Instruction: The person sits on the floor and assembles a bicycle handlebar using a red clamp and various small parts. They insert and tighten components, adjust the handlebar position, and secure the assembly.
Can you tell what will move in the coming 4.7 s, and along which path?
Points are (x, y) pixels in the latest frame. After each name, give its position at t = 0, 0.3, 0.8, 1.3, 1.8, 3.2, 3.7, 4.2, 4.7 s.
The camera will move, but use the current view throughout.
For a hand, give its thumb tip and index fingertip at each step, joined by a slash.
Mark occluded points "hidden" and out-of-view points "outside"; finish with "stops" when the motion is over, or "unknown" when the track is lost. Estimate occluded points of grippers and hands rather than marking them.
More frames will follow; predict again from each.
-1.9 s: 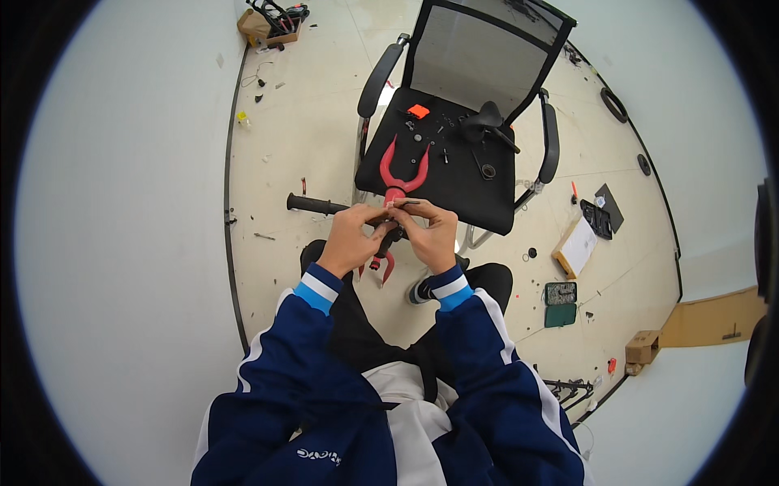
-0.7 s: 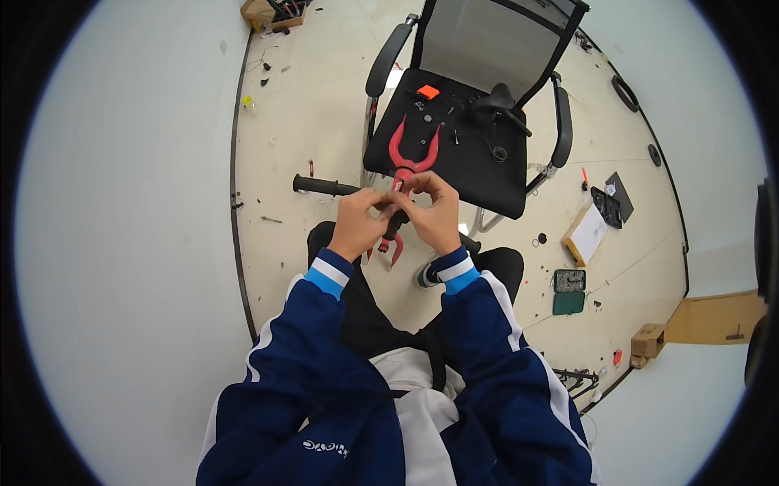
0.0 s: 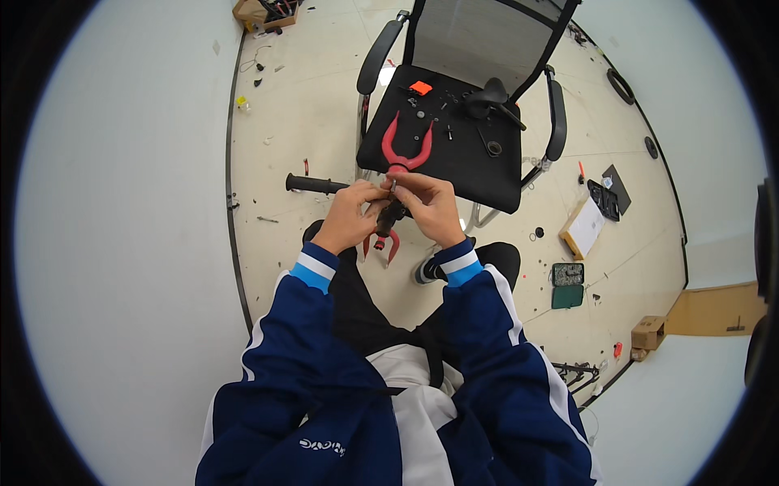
black L-shaped hex key: (393, 187) (398, 177) (397, 179) (412, 185) (416, 190) (415, 190) (416, 186) (416, 194) (411, 195)
left hand: (383, 203)/(388, 194) (384, 203)/(385, 193) (387, 200)/(390, 190) (406, 203)/(407, 195) (410, 206)/(410, 197) (404, 211)/(406, 198) (409, 210)/(410, 198) (408, 208)/(410, 198) (400, 211)/(408, 200)
right hand: (396, 189)/(391, 179) (397, 186)/(398, 179) (396, 185)/(399, 179) (415, 188)/(416, 182) (417, 195)/(415, 187) (412, 194)/(415, 187) (414, 194)/(417, 186) (418, 194)/(419, 188) (409, 199)/(405, 185)

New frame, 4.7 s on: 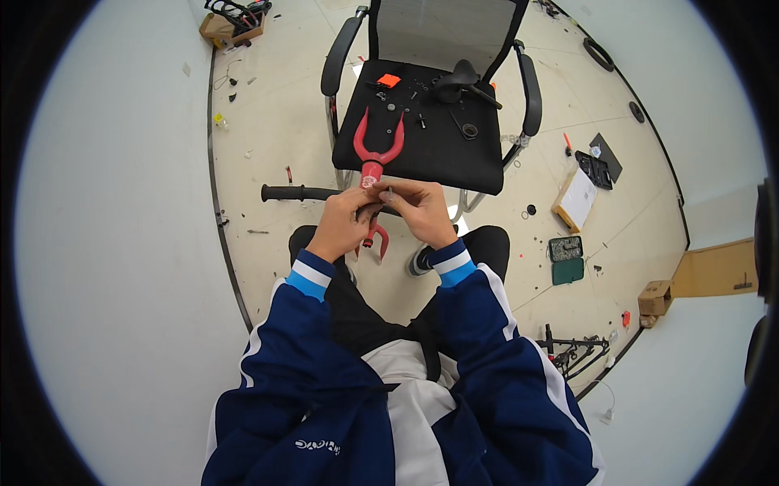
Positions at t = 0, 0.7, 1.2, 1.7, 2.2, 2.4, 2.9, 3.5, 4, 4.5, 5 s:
black L-shaped hex key: (383, 191) (392, 188) (387, 180) (387, 188) (382, 186) (386, 198) (390, 207) (393, 191) (396, 196) (389, 198) (365, 188)
left hand: (376, 208)/(382, 195) (380, 208)/(385, 197) (381, 207)/(380, 198) (377, 206)/(381, 196) (380, 208)/(379, 199) (383, 208)/(382, 200) (386, 215)/(388, 203) (386, 213)/(380, 194) (368, 215)/(352, 190) (364, 216)/(351, 188) (357, 218)/(349, 191)
right hand: (381, 194)/(376, 181) (383, 197)/(379, 191) (382, 190)/(382, 183) (385, 192)/(387, 185) (381, 193)/(384, 183) (384, 194)/(386, 183) (395, 174)/(400, 170) (402, 193)/(396, 179) (411, 189)/(412, 181) (399, 201)/(386, 191) (369, 193)/(366, 181)

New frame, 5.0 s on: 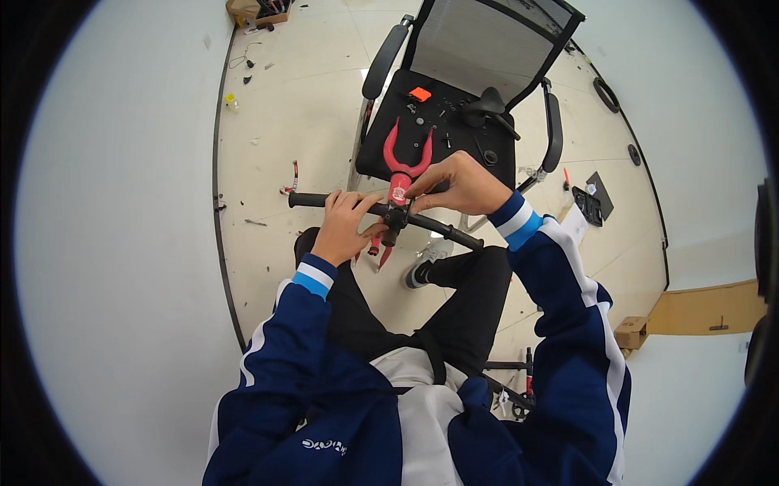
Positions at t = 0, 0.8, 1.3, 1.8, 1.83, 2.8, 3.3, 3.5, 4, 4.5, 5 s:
black L-shaped hex key: (409, 200) (416, 206) (417, 209) (410, 212) (411, 210) (410, 213) (409, 208) (404, 211) (414, 205) (417, 226) (403, 217)
left hand: (381, 226)/(379, 199) (386, 226)/(379, 202) (388, 224)/(381, 199) (395, 229)/(385, 202) (396, 230)/(386, 202) (402, 240)/(393, 206) (402, 239)/(393, 205) (405, 239)/(396, 204) (401, 239)/(389, 207) (399, 234)/(387, 202) (364, 220)/(350, 206)
right hand: (414, 207)/(410, 194) (419, 212)/(415, 195) (420, 210)/(419, 203) (416, 221)/(415, 215) (416, 220)/(416, 214) (424, 209)/(415, 209) (424, 208)/(415, 207) (421, 205)/(412, 205) (422, 206)/(427, 195) (429, 263)/(426, 246) (392, 255)/(390, 245)

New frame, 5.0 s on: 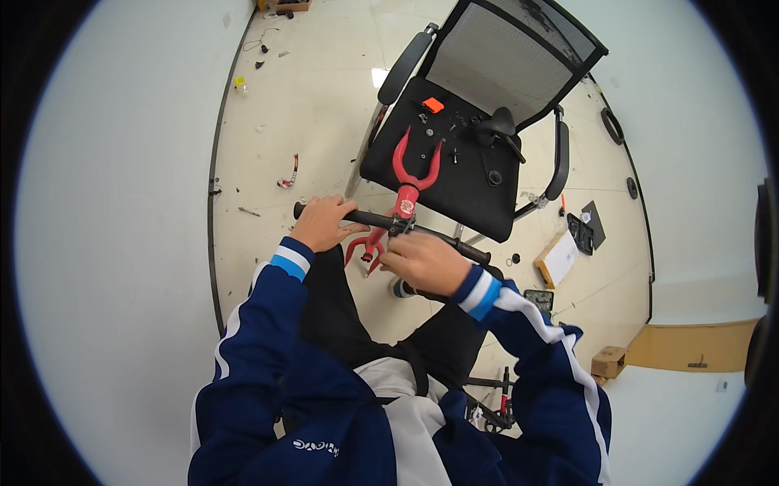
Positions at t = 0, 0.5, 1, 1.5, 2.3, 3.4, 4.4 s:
black L-shaped hex key: (405, 231) (418, 209) (427, 214) (436, 218) (433, 219) (432, 219) (425, 231)
left hand: (363, 228)/(351, 211) (360, 228)/(340, 213) (358, 226)/(339, 210) (355, 225)/(338, 210) stops
right hand: (390, 268)/(388, 257) (396, 171)/(401, 170) (379, 241)/(371, 234) (466, 231)/(460, 225) (450, 242)/(445, 233) (449, 243)/(449, 230) (439, 261)/(425, 247)

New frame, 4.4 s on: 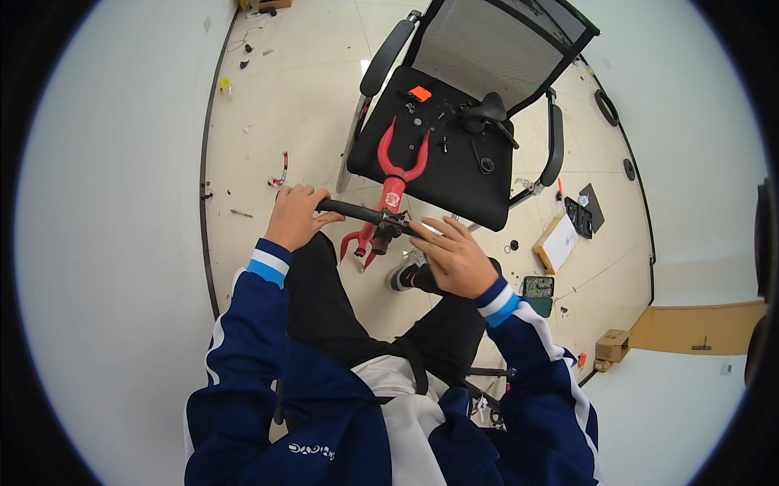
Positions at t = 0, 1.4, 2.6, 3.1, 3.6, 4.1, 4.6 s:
black L-shaped hex key: (414, 225) (375, 192) (379, 193) (393, 213) (435, 206) (430, 205) (431, 193)
left hand: (342, 218)/(323, 202) (374, 198)/(372, 186) (370, 188)/(364, 174) (379, 215)/(382, 209) (412, 213)/(414, 206) (408, 211)/(413, 206) (416, 213)/(419, 205)
right hand: (431, 255)/(415, 242) (390, 201)/(384, 192) (404, 213)/(401, 204) (412, 216)/(406, 207) (462, 202)/(456, 196) (454, 200)/(447, 194) (429, 201)/(431, 193)

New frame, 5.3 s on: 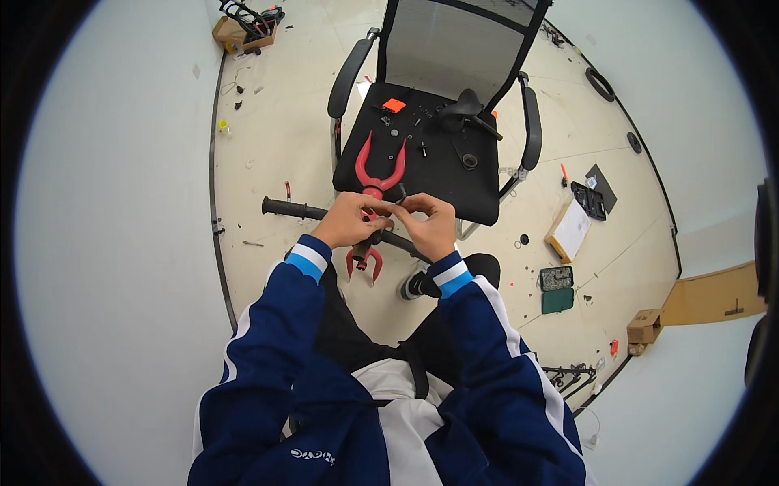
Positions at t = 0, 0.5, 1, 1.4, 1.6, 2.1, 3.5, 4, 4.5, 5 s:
black L-shaped hex key: (402, 192) (395, 196) (386, 193) stops
left hand: (388, 222)/(390, 212) (384, 219)/(385, 211) (377, 216)/(380, 209) (380, 220)/(380, 208) (380, 216)/(380, 207) (381, 216)/(382, 207) (365, 215)/(373, 203) (380, 216)/(378, 207) (380, 217)/(382, 209) (369, 215)/(374, 205)
right hand: (394, 209)/(399, 204) (393, 207)/(395, 202) (381, 206)/(377, 196) (381, 207)/(384, 203) (377, 206)/(382, 200) (385, 202)/(386, 196) (376, 205)/(376, 199) (377, 202)/(378, 195) (383, 198)/(382, 196) (384, 204)/(384, 197)

